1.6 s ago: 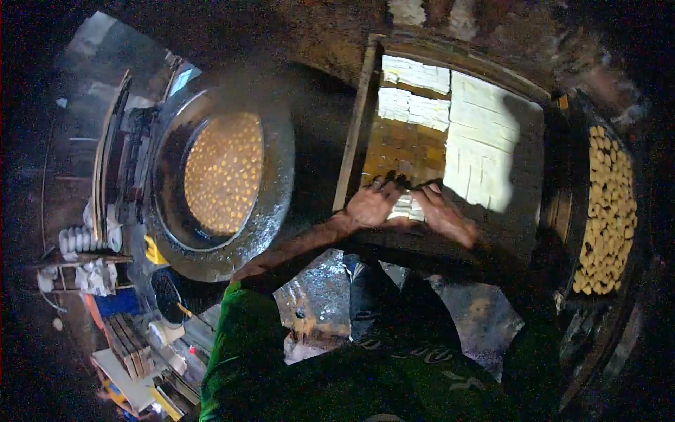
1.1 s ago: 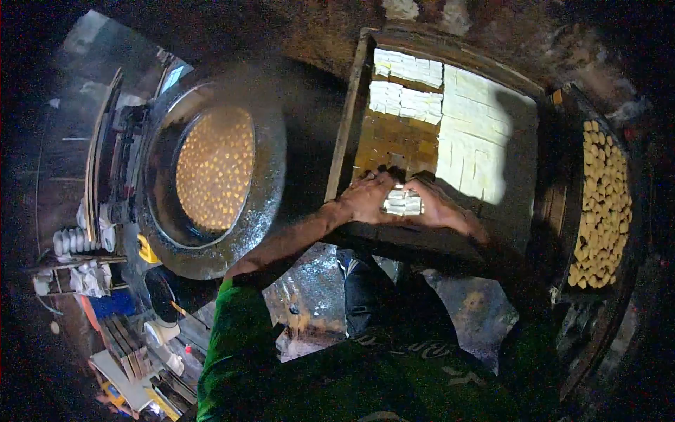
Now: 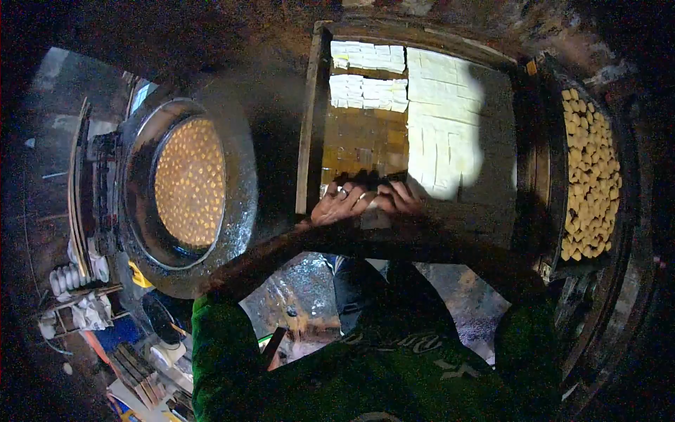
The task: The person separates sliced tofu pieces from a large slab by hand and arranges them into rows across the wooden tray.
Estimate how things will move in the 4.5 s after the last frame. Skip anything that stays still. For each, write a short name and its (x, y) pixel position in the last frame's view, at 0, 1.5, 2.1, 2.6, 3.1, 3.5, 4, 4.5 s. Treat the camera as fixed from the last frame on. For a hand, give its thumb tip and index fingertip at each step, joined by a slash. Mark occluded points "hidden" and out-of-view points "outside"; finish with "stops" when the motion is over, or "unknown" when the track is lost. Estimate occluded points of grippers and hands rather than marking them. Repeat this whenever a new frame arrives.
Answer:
bunch of white tofu slices: (367, 200) (367, 132) (366, 133) (359, 133) (355, 135) (363, 134) stops
left hand: (358, 203)/(370, 188) (375, 153)/(370, 107) (382, 155)/(380, 113) (333, 150)/(333, 111) (335, 148)/(339, 115) (333, 211)/(327, 183) (348, 230)/(330, 199) (343, 201)/(355, 189)
right hand: (386, 205)/(377, 196) (391, 156)/(388, 104) (386, 153)/(386, 110) (347, 155)/(350, 107) (345, 153)/(346, 112) (377, 197)/(378, 179) (387, 202)/(386, 183) (380, 210)/(378, 194)

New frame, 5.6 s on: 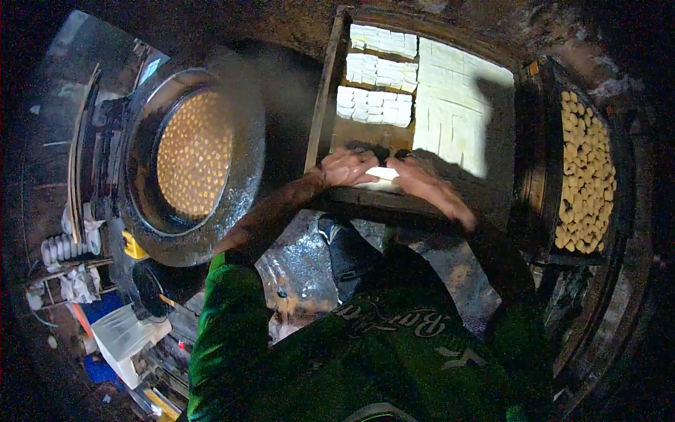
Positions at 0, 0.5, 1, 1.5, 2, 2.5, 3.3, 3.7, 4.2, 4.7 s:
bunch of white tofu slices: (378, 175) (374, 183) (364, 186) (365, 187) (370, 190) (371, 168) stops
left hand: (375, 182)/(371, 164) (377, 185)/(374, 171) (349, 189)/(358, 166) (360, 195)/(371, 171) (367, 200)/(366, 176) (368, 179)/(366, 155) (383, 183)/(386, 157) (354, 191)/(365, 173) (339, 190)/(345, 180) (356, 189)/(355, 175)
right hand: (393, 188)/(393, 176) (390, 189)/(385, 177) (378, 196)/(374, 181) (376, 197)/(372, 174) (386, 201)/(385, 183) (390, 181)/(384, 156) (404, 189)/(393, 181) (402, 198)/(398, 189) (370, 202)/(362, 185) (360, 189)/(364, 180)

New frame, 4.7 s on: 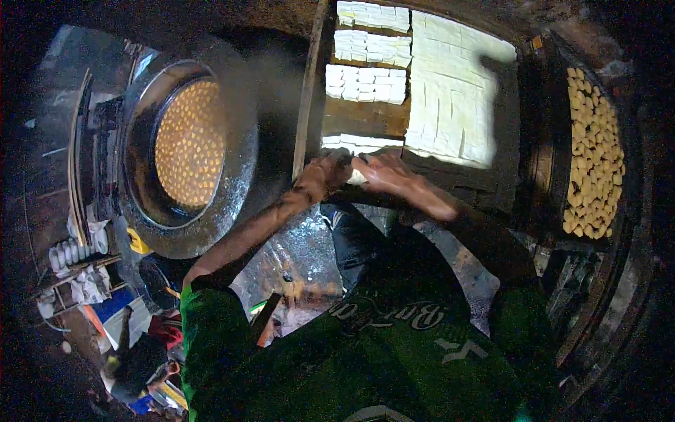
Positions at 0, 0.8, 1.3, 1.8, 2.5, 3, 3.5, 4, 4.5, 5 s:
left hand: (349, 172)/(348, 157) (340, 168)/(347, 154) (333, 166)/(340, 149) (342, 164)/(342, 134) (370, 174)/(379, 167) (375, 171)/(383, 159) (379, 166)/(380, 136) (375, 170)/(375, 139) (363, 167)/(358, 136) (342, 163)/(343, 134)
right hand: (353, 171)/(359, 162) (353, 175)/(355, 159) (354, 171)/(351, 151) (365, 163)/(361, 132) (403, 180)/(392, 171) (398, 171)/(401, 166) (397, 164)/(393, 132) (390, 166)/(394, 139) (376, 171)/(380, 137) (357, 166)/(359, 134)

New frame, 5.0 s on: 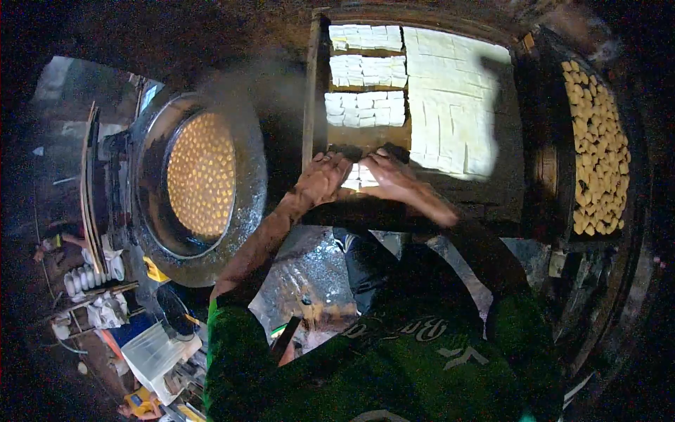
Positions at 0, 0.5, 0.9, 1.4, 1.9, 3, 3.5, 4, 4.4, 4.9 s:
bunch of white tofu slices: (360, 176) (353, 177) (358, 177) (359, 177) (366, 175) (365, 148) stops
left hand: (349, 191)/(347, 162) (334, 186)/(338, 161) (329, 162)/(345, 155) (341, 186)/(349, 157) (344, 176)/(351, 159) (347, 113)/(343, 88) (406, 26)/(421, 23) (410, 35)/(419, 27) (435, 34)/(435, 25) (442, 32)/(438, 23)
right hand: (363, 193)/(362, 161) (353, 194)/(353, 161) (368, 195)/(369, 153) (362, 193)/(363, 157) (383, 177)/(372, 156) (431, 145)/(428, 131) (449, 40)/(443, 30) (451, 42)/(442, 33) (457, 44)/(446, 31) (454, 39)/(452, 31)

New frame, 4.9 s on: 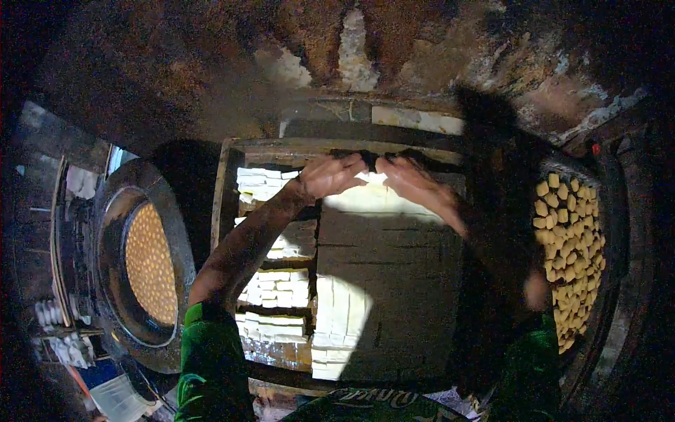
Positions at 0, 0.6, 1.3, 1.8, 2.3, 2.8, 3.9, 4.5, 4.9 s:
bunch of white tofu slices: (369, 180) (364, 193) (364, 190) (365, 190) (364, 194) (365, 210) (364, 221) (363, 230) (362, 243)
left hand: (365, 186)/(364, 167) (348, 197)/(351, 171) (357, 198)/(360, 173) (360, 199)/(360, 180) (367, 205)/(357, 181) (364, 216)/(354, 194) (363, 215)/(360, 196) (370, 245)/(357, 216) (358, 249)/(356, 223)
right hand: (384, 186)/(385, 171) (385, 201)/(378, 185) (371, 207)/(367, 184) (372, 206)/(368, 178) (364, 210)/(368, 184) (367, 223)/(369, 195) (363, 223)/(368, 201) (365, 255)/(365, 209) (378, 244)/(368, 220)

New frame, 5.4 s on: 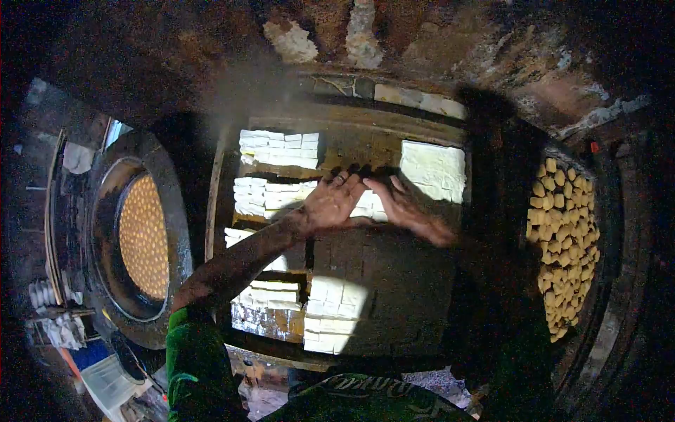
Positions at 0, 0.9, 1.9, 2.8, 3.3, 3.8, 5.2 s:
bunch of white tofu slices: (362, 205) (370, 156) (359, 154) (356, 155) (362, 154) stops
left hand: (359, 212)/(360, 183) (371, 178)/(369, 132) (344, 170)/(342, 135) (336, 172)/(337, 135) (341, 206)/(349, 189) (345, 192)/(347, 198) (336, 223)/(345, 206)
right hand: (381, 205)/(372, 183) (382, 180)/(381, 126) (355, 172)/(358, 133) (344, 176)/(349, 137) (380, 204)/(378, 188) (379, 218)/(369, 195) (374, 236)/(372, 215)

